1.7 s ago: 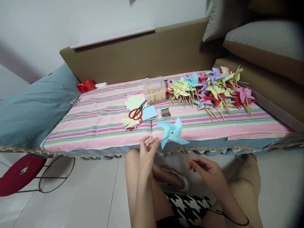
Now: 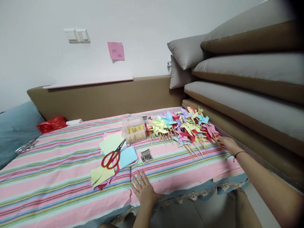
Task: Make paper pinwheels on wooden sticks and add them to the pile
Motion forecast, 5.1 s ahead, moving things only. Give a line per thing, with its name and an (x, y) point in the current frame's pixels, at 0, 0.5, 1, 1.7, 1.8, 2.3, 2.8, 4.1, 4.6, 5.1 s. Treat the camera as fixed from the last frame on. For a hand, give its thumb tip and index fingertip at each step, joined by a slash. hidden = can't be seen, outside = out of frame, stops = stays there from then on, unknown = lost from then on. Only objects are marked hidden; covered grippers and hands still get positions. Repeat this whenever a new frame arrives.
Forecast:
light blue paper square: (127, 157) (127, 157) (127, 157) (128, 151) (124, 149) (132, 174) (168, 207) outside outside outside
left hand: (159, 197)/(141, 172) (162, 197)/(144, 172) (139, 178)/(138, 176) (122, 154)/(123, 157) (118, 153)/(119, 156) (123, 182)/(124, 177) outside/(141, 220) outside outside outside
right hand: (215, 134)/(215, 137) (175, 165)/(175, 155) (163, 178)/(160, 169) (164, 177)/(160, 167) (164, 178)/(160, 168) (165, 175)/(163, 168) (175, 212)/(173, 197) outside/(182, 203) outside outside

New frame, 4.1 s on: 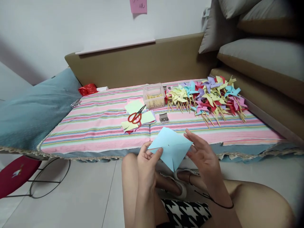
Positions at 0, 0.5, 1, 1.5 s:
light blue paper square: (170, 148) (167, 146) (168, 157) (171, 153)
left hand: (163, 148)/(156, 143) (161, 147)/(154, 144) (161, 151)/(158, 153) (166, 153)/(164, 154)
right hand: (188, 151)/(191, 135) (184, 156)/(177, 148) (183, 163)/(176, 159) (182, 154)/(183, 158)

